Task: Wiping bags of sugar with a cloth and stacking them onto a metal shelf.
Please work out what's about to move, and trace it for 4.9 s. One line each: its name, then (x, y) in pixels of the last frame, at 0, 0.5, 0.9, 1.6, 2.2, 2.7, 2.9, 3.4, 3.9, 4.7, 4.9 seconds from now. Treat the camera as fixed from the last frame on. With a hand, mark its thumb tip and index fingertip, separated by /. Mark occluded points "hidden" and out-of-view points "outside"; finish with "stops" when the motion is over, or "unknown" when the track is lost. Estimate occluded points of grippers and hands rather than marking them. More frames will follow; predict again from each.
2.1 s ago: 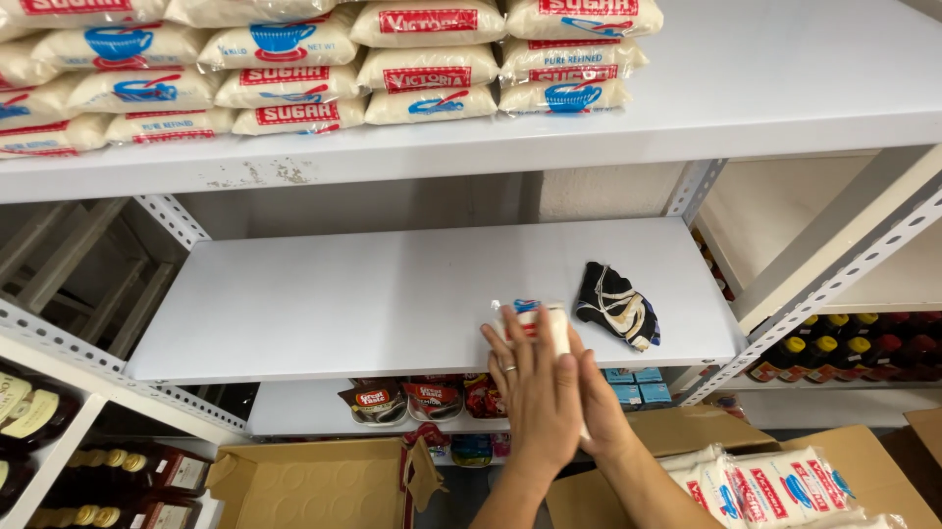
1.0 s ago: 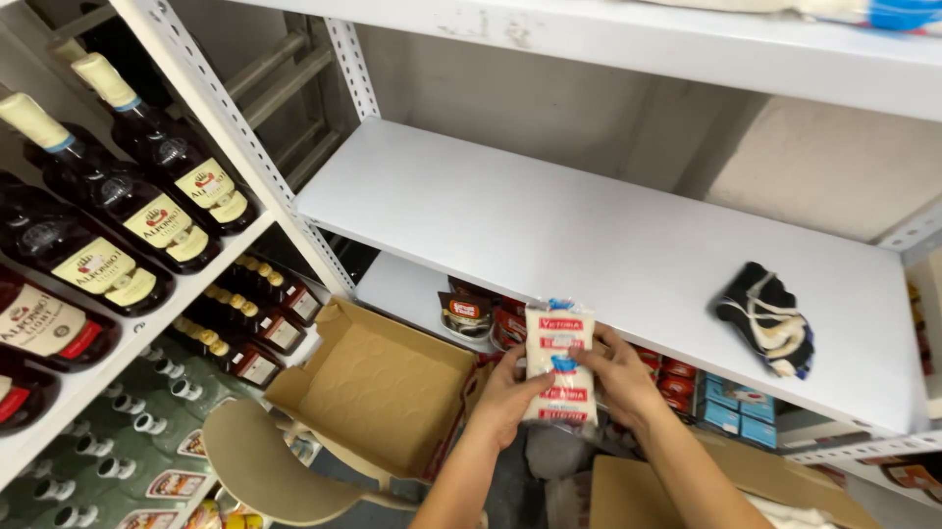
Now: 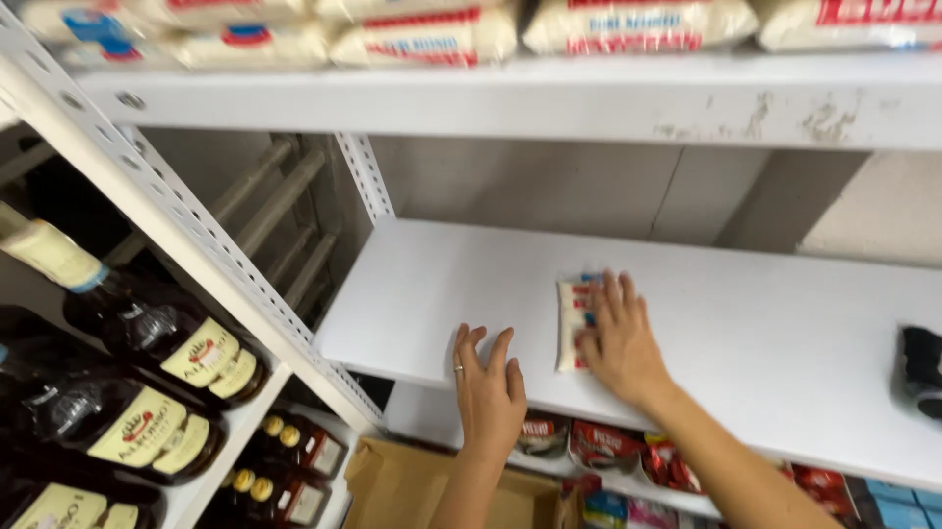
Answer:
Victoria sugar bag: (583, 322) (569, 316) (442, 262) (404, 233) (405, 237) (400, 231) stops
empty cardboard box with red sides: (442, 497) (442, 497) (442, 497) (442, 497) (442, 497) (442, 497) (442, 497) (442, 497) outside outside outside
left hand: (512, 362)/(508, 332) (435, 330)/(405, 309) (422, 336)/(380, 314) (418, 337)/(378, 311) (420, 337)/(382, 310) (459, 401)/(435, 356) (457, 514)/(437, 464) outside outside outside outside
right hand: (585, 332)/(601, 283) (543, 360)/(556, 306) (411, 304)/(420, 261) (364, 261)/(379, 226) (378, 287)/(379, 249) (467, 411)/(441, 378) (484, 510)/(450, 469) outside outside outside outside

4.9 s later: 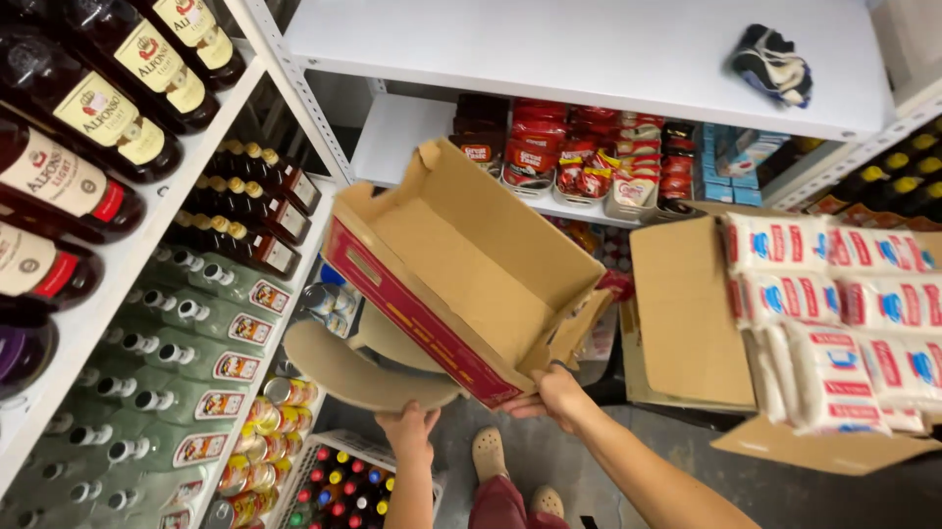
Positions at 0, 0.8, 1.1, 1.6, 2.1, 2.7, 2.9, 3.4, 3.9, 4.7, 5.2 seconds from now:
empty cardboard box with red sides: (468, 276) (601, 232) outside outside outside outside outside outside outside stops
beige plastic chair: (386, 353) (448, 321) (448, 321) (448, 321) (448, 321) (448, 321) (448, 321) (448, 321) (448, 321) (412, 331) (412, 332)
left hand: (415, 398)/(391, 394) (484, 468)/(453, 366) (847, 420)/(741, 338) outside outside outside/(771, 522) (750, 526)/(753, 515) (770, 527)/(769, 511) (753, 504)/(751, 489) (399, 394)/(313, 397) (372, 419)/(300, 423)
right hand: (536, 371)/(519, 376) (756, 438)/(747, 412) outside outside outside outside (721, 527)/(718, 522) (722, 520)/(695, 508) (702, 492)/(690, 481) (579, 319)/(566, 312) (551, 267)/(536, 265)

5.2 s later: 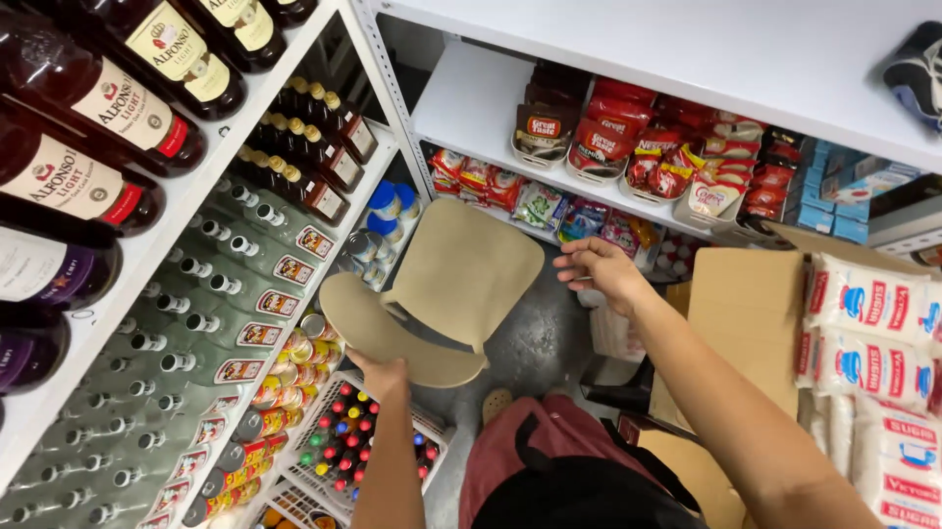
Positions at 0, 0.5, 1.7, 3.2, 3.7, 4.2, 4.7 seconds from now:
beige plastic chair: (446, 291) (465, 318) (506, 367) (513, 345) (511, 341) (500, 318) (500, 318)
left hand: (399, 358)/(340, 350) (410, 387)/(350, 377) (486, 498)/(441, 472) (494, 442)/(491, 418) (490, 448)/(484, 421) (603, 389)/(569, 334) (853, 306)/(855, 237)
right hand: (577, 253)/(564, 250) (533, 263)/(524, 253) outside/(502, 491) (569, 463)/(540, 435) (568, 476)/(539, 446) (673, 405)/(641, 368) outside/(939, 255)

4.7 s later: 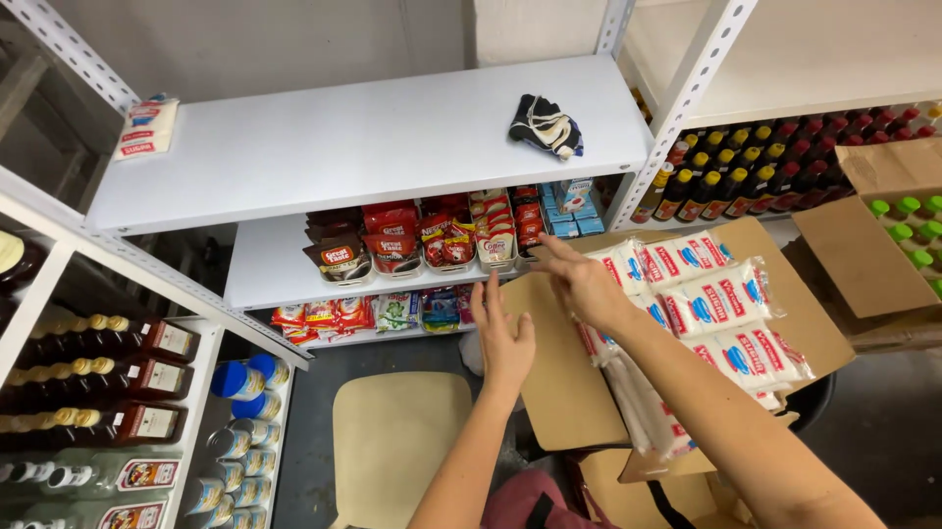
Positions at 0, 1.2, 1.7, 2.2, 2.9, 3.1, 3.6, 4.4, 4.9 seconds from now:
Victoria sugar bag: (621, 269) (621, 269) (621, 269) (602, 272) (591, 265) (570, 262) (565, 225) (519, 102) (470, 104)
dark patterned cloth: (546, 126) (533, 146) (539, 186) (648, 260) (657, 254) (682, 246) (621, 232) (515, 126) (498, 133)
left hand: (524, 316)/(491, 273) (543, 288)/(550, 286) (534, 252)/(539, 242) (603, 273)/(596, 248) (584, 285)/(573, 263) (569, 270)/(561, 251) (569, 228)/(560, 201) (482, 72)/(526, 90) (437, 71)/(474, 70)
right hand: (560, 281)/(533, 266) (521, 145)/(522, 106) (536, 190)/(527, 157) (680, 228)/(688, 215) (679, 231)/(688, 224) (705, 232)/(720, 227) (612, 233)/(635, 198) (492, 127)/(503, 79) (458, 108)/(497, 78)

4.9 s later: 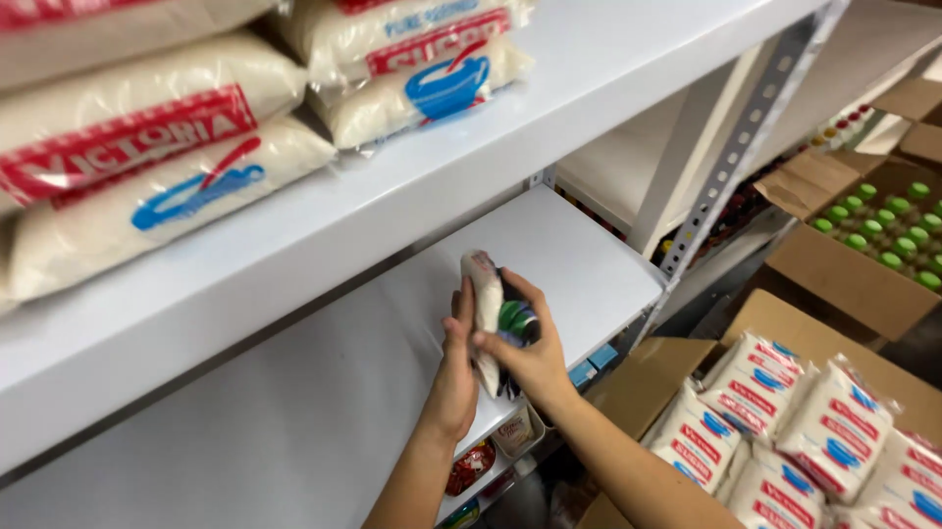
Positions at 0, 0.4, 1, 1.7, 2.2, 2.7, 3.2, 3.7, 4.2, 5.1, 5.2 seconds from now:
Victoria sugar bag: (484, 320) (453, 316) (368, 401) (272, 452) (236, 516) outside outside outside outside outside outside
dark patterned cloth: (515, 322) (491, 324) (360, 436) outside (358, 432) (380, 420) (380, 420) (380, 420) (380, 420) hidden hidden
left hand: (444, 319)/(471, 276) (398, 333)/(421, 312) (313, 422)/(337, 379) (204, 507)/(241, 456) outside/(187, 511) outside outside outside outside outside outside
right hand: (478, 339)/(506, 274) (467, 298)/(455, 283) (373, 443)/(342, 402) outside (367, 463)/(340, 403) outside/(144, 503) (175, 526)/(152, 482) outside (168, 526)/(154, 478) outside/(48, 506) outside/(52, 516)

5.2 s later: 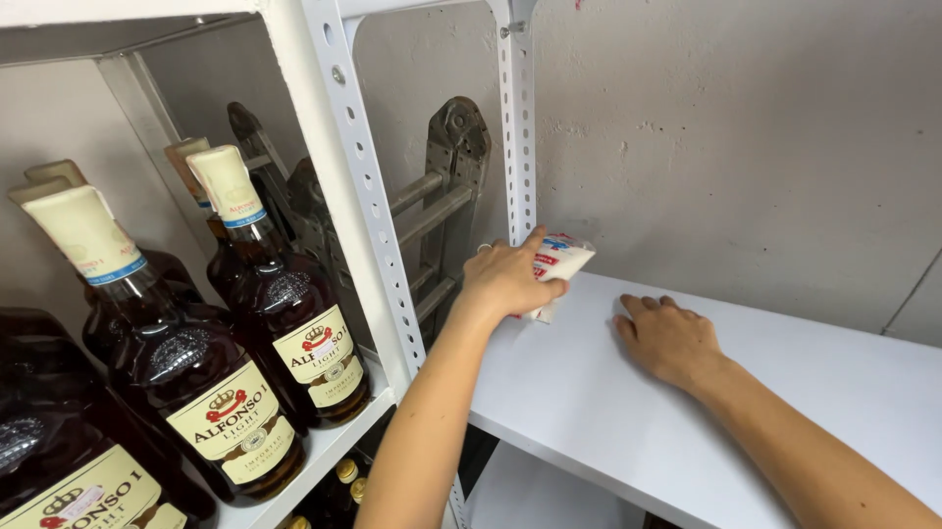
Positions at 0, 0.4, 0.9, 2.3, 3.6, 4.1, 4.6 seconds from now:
Victoria sugar bag: (553, 269) (545, 272) (543, 269) (552, 300) hidden hidden hidden
left hand: (561, 292)/(540, 228) (565, 286)/(539, 235) (557, 313)/(536, 246) (811, 376)/(815, 307) unknown
right hand: (619, 320)/(628, 302) (617, 341)/(630, 328) (615, 341)/(625, 324) outside/(939, 442) unknown

